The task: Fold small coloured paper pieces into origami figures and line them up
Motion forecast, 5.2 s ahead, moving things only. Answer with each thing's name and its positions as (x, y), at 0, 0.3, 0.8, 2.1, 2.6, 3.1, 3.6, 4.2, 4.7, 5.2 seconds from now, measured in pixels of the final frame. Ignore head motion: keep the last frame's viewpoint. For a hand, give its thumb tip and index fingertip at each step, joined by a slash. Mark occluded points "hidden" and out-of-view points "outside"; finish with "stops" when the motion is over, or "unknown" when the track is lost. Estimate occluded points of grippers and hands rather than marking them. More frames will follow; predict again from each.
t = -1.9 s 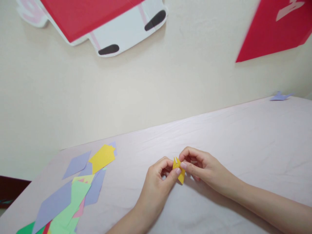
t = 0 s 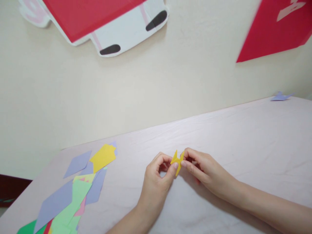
yellow origami crane: (177, 163) (179, 164) (182, 158) (181, 167) (181, 167) (184, 166) (183, 164) (180, 163) (181, 160) (183, 161)
left hand: (177, 164)/(177, 169) (178, 164)/(177, 169) (182, 166)/(180, 176) (177, 164)/(178, 169) (176, 163)/(176, 169) (178, 164)/(178, 170) (181, 165)/(179, 174) (178, 163)/(175, 173) (185, 167)/(182, 177) (189, 171)/(187, 181)
right hand: (180, 162)/(187, 170) (177, 163)/(183, 171) (180, 159)/(184, 166) (178, 167)/(182, 175) (179, 167)/(183, 175) (179, 164)/(188, 171) (180, 163)/(187, 172) (179, 161)/(187, 170) (181, 158)/(187, 167) (181, 157)/(188, 166)

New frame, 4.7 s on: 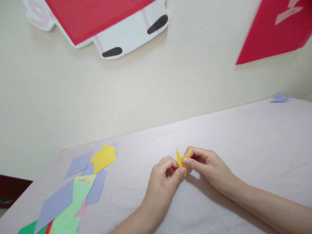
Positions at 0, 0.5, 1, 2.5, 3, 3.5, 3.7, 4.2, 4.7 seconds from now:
yellow origami crane: (182, 161) (183, 162) (187, 160) (187, 167) (181, 165) (181, 159) (184, 160) (186, 162) (186, 165)
left hand: (186, 168)/(182, 177) (189, 172)/(188, 182) (192, 178)/(188, 178) (184, 170)/(183, 178) (178, 162)/(179, 170) (184, 166)/(183, 176) (186, 168)/(181, 180) (186, 171)/(183, 170) (179, 164)/(179, 167)

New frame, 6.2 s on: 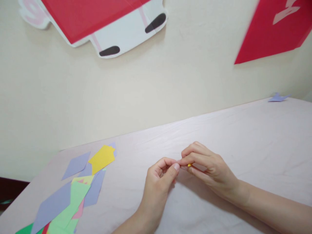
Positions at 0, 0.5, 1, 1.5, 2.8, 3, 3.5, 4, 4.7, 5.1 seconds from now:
yellow origami crane: (189, 165) (191, 164) (192, 163) (186, 162) (188, 162) (189, 162) (190, 166) (192, 167) (192, 170) (178, 164)
left hand: (180, 164)/(180, 172) (182, 165)/(181, 169) (182, 164)/(182, 169) (179, 164)/(180, 168) (184, 168)/(180, 168) (181, 166)/(180, 172) (180, 166)/(181, 172) (182, 167)/(182, 172) (186, 170)/(185, 175) (175, 162)/(173, 170)
right hand: (185, 163)/(180, 169) (187, 162)/(180, 169) (183, 163)/(181, 170) (182, 161)/(182, 167) (181, 161)/(182, 167) (180, 161)/(182, 168) (180, 162)/(183, 169) (179, 161)/(185, 169) (179, 160)/(184, 168) (180, 158)/(185, 165)

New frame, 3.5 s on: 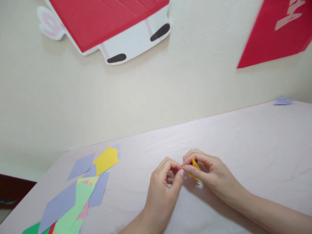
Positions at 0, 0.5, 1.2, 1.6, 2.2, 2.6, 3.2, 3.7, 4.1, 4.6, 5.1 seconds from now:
yellow origami crane: (194, 169) (196, 171) (195, 173) (182, 167) (178, 165) (180, 167) (184, 167) (182, 164) (181, 161) (180, 160) (183, 164)
left hand: (183, 169)/(185, 175) (185, 170)/(186, 175) (189, 173)/(188, 178) (179, 165)/(177, 173) (175, 160)/(174, 171) (177, 160)/(177, 172) (184, 167)/(182, 173) (182, 166)/(180, 170) (179, 165)/(179, 166) (179, 165)/(175, 166) (181, 169)/(173, 160)
right hand: (183, 165)/(186, 172) (182, 164)/(188, 172) (183, 163)/(187, 171) (183, 161)/(189, 169) (187, 164)/(182, 164) (187, 166)/(184, 168) (184, 163)/(189, 162) (183, 163)/(185, 161) (185, 166)/(186, 167) (184, 165)/(189, 168) (180, 167)/(183, 165)

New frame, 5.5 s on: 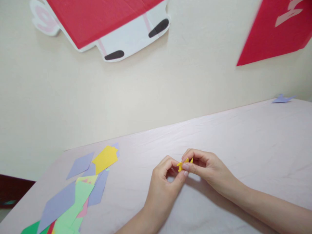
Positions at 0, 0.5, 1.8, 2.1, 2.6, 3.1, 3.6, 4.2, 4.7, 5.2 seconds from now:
yellow origami crane: (183, 165) (186, 171) (181, 169) (184, 166) (187, 167) (188, 169) (180, 160) (180, 158) (184, 165) (185, 168)
left hand: (186, 169)/(183, 175) (189, 174)/(183, 183) (191, 174)/(191, 182) (184, 167)/(182, 175) (186, 169)/(184, 175) (179, 166)/(181, 170) (172, 159)/(172, 163) (179, 163)/(179, 170) (187, 169)/(184, 177) (187, 171)/(184, 179)
right hand: (181, 164)/(184, 168) (183, 163)/(189, 173) (182, 164)/(187, 172) (183, 160)/(188, 168) (182, 162)/(187, 169) (182, 164)/(189, 173) (180, 163)/(185, 170) (181, 162)/(193, 172) (182, 163)/(188, 172) (184, 158)/(186, 166)

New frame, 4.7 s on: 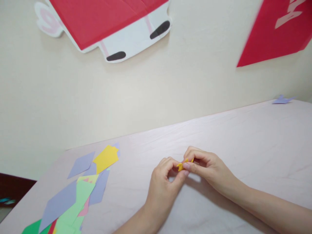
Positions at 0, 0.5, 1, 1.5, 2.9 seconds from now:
left hand: (187, 168)/(184, 176) (187, 171)/(184, 179) (184, 167)/(180, 175) (180, 168)/(181, 170) (183, 169)/(186, 171)
right hand: (182, 163)/(188, 172) (184, 158)/(186, 165) (186, 156)/(187, 156) (186, 159)/(187, 164) (188, 161)/(190, 161)

